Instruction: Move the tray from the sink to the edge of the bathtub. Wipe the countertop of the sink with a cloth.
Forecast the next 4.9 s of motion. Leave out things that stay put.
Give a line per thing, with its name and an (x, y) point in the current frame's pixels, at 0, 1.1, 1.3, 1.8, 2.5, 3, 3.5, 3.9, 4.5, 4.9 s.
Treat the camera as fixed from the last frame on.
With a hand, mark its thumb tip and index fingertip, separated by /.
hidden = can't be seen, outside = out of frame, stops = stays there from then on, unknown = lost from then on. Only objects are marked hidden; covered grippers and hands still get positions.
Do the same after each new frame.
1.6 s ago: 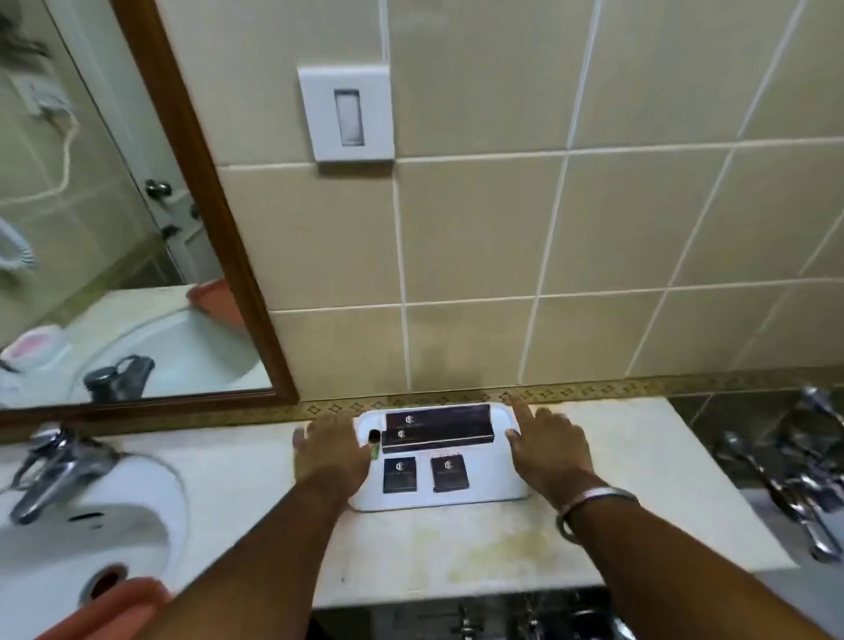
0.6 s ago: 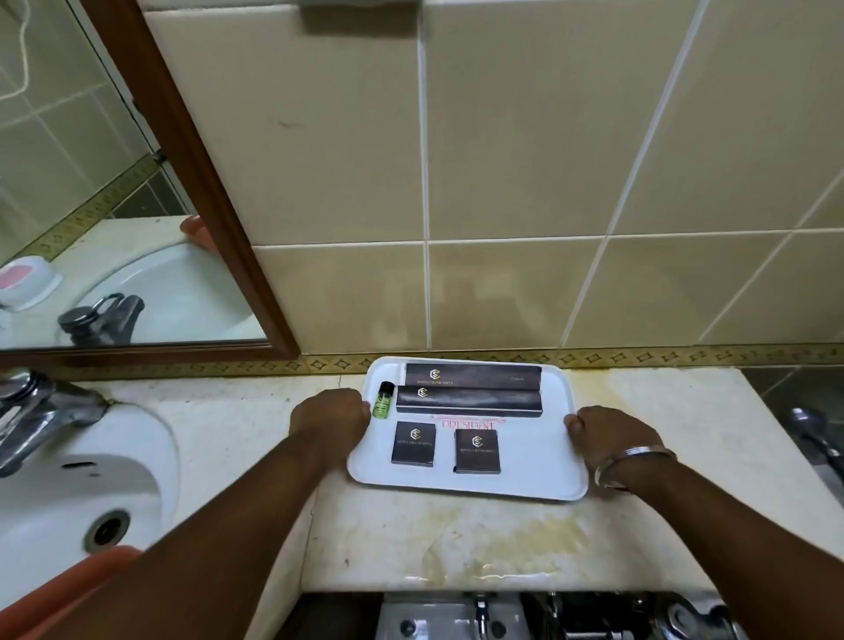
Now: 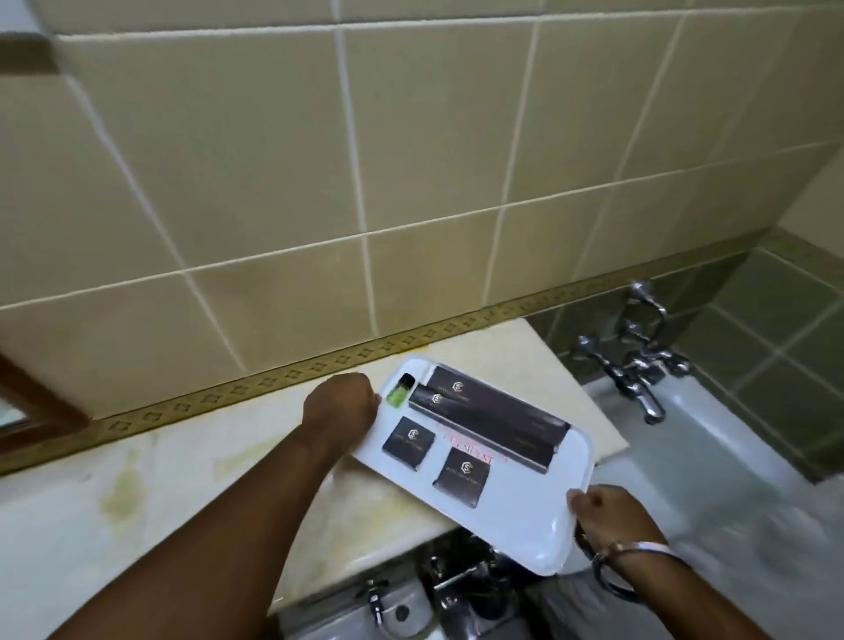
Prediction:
white tray with toiletries: (475, 455) (553, 397) (552, 396) (464, 413) stops
folded green cloth: hidden hidden hidden outside outside outside (388, 451) (364, 430) (341, 449) (318, 533)
left hand: (374, 391)/(364, 400) (470, 345)/(472, 332) (460, 350)/(463, 335) outside outside outside/(113, 618) (159, 527)/(115, 493) (122, 547)/(54, 532) (122, 542)/(58, 522) (120, 545)/(52, 526)
right hand: (571, 492)/(581, 525) (592, 456)/(583, 486) (595, 444)/(584, 487) outside/(215, 634) outside (233, 613)/(245, 596) (389, 462)/(406, 409) (321, 433)/(330, 391) (330, 469)/(298, 463) (325, 575)/(275, 565)

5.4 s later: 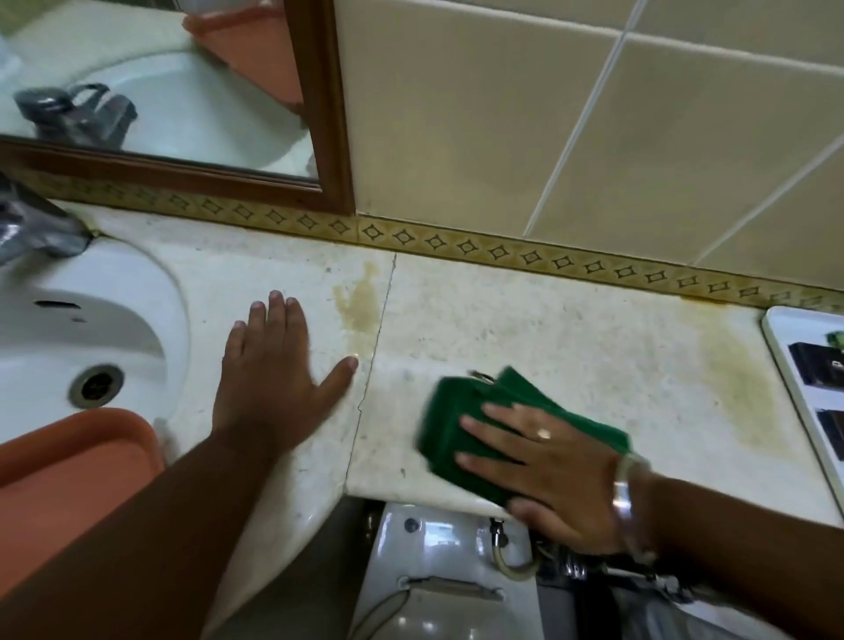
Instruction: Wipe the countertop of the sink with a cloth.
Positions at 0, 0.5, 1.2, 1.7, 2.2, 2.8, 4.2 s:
folded green cloth: (517, 445) (524, 443) (491, 404) (393, 357) (388, 325) (418, 428) (451, 424)
left hand: (348, 356)/(287, 301) (346, 357)/(287, 302) (292, 279)/(241, 235) (282, 278)/(248, 240) stops
right hand: (508, 499)/(460, 450) (500, 483)/(455, 429) (465, 409)/(422, 367) (371, 388)/(328, 349) (346, 343)/(311, 298) (407, 473)/(342, 441) (442, 457)/(374, 440)

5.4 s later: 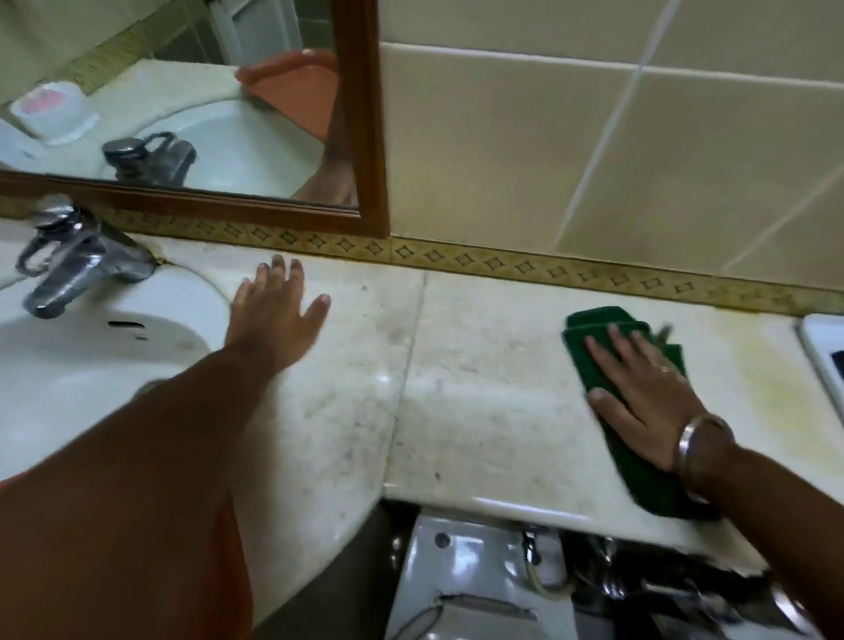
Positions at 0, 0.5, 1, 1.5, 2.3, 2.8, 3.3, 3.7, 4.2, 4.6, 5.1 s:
folded green cloth: (637, 402) (842, 541) (756, 476) (739, 430) (724, 407) (758, 411) (745, 431) (743, 395) (675, 384) (761, 404) (612, 372)
left hand: (324, 294)/(295, 263) (549, 367)/(517, 314) (550, 362)/(517, 312) (551, 360)/(519, 309) (551, 360)/(521, 309) (550, 361)/(515, 315) (551, 361)/(517, 311) (553, 361)/(518, 311) (544, 361)/(517, 312) (531, 357)/(515, 311) (537, 346)/(526, 302)
right hand: (585, 384)/(582, 331) (787, 496)/(773, 430) (701, 430)/(716, 375) (698, 382)/(727, 341) (674, 362)/(710, 323) (723, 369)/(734, 330) (693, 399)/(698, 345) (698, 343)/(727, 308) (628, 341)/(650, 299) (706, 374)/(696, 321) (710, 437)/(666, 360)

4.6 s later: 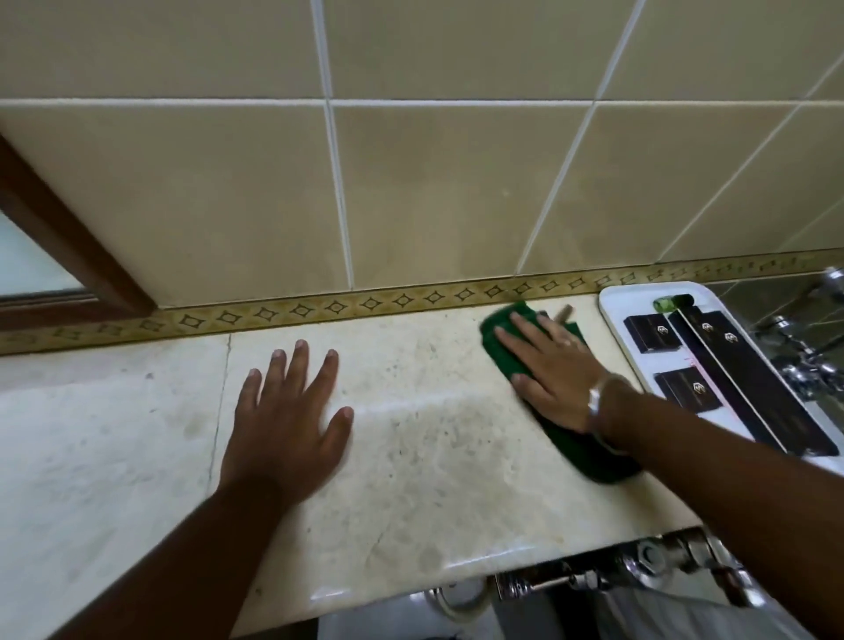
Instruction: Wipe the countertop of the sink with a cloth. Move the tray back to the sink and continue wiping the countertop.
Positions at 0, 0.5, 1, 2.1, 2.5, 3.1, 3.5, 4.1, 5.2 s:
white tray with toiletries: (719, 383) (719, 383) (719, 383) (731, 396) (718, 404) (478, 406) (401, 397) (389, 388) (389, 388)
folded green cloth: (558, 389) (410, 409) (173, 431) hidden hidden (81, 460) (81, 460) (92, 440) (739, 466)
left hand: (343, 407)/(328, 355) (328, 404)/(321, 350) (175, 548)/(152, 449) (653, 304)/(612, 292) (597, 306)/(571, 312) (327, 483)/(332, 514) (269, 498)/(279, 530) (38, 468)/outside (656, 452)/(636, 417)
right hand: (513, 372)/(498, 320) (505, 451)/(468, 375) (239, 413)/(219, 371) (786, 475)/(774, 519) (800, 498)/(792, 539) (603, 406)/(611, 429) (522, 371)/(524, 375) (197, 358)/(233, 359) (827, 459)/(829, 440)

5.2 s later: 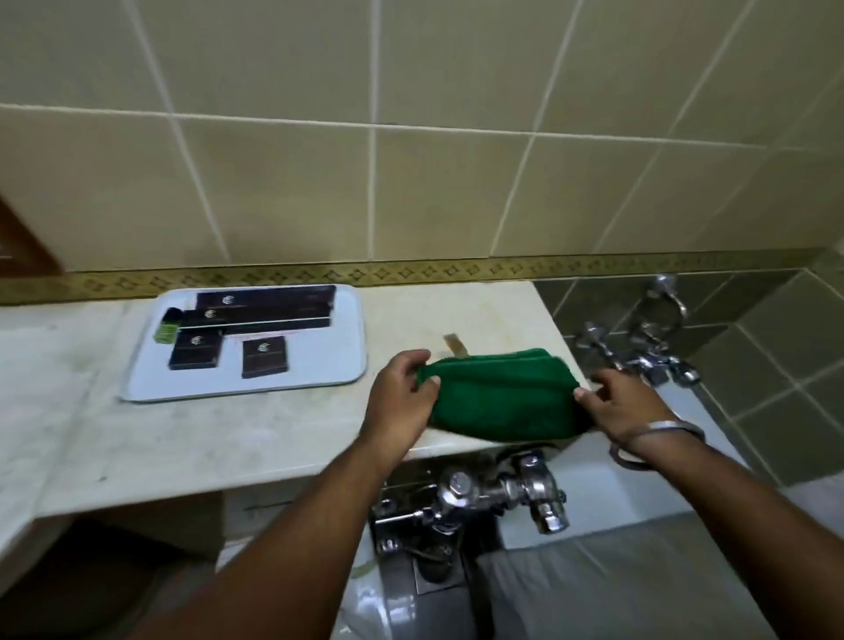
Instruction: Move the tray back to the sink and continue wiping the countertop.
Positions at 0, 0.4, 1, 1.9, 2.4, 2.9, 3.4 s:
folded green cloth: (504, 395) (507, 384) (529, 339) (493, 383) (496, 399) (510, 407) (407, 381)
left hand: (436, 380)/(433, 359) (451, 417)/(416, 358) (453, 419)/(416, 364) (458, 423)/(404, 354) (457, 421)/(413, 353) (486, 401)/(445, 380) (374, 386)/(359, 381)
right hand: (572, 391)/(587, 384) (508, 393)/(495, 356) (520, 347)/(527, 316) (491, 404)/(475, 362) (487, 423)/(469, 385) (545, 411)/(584, 408) (470, 385)/(487, 379)

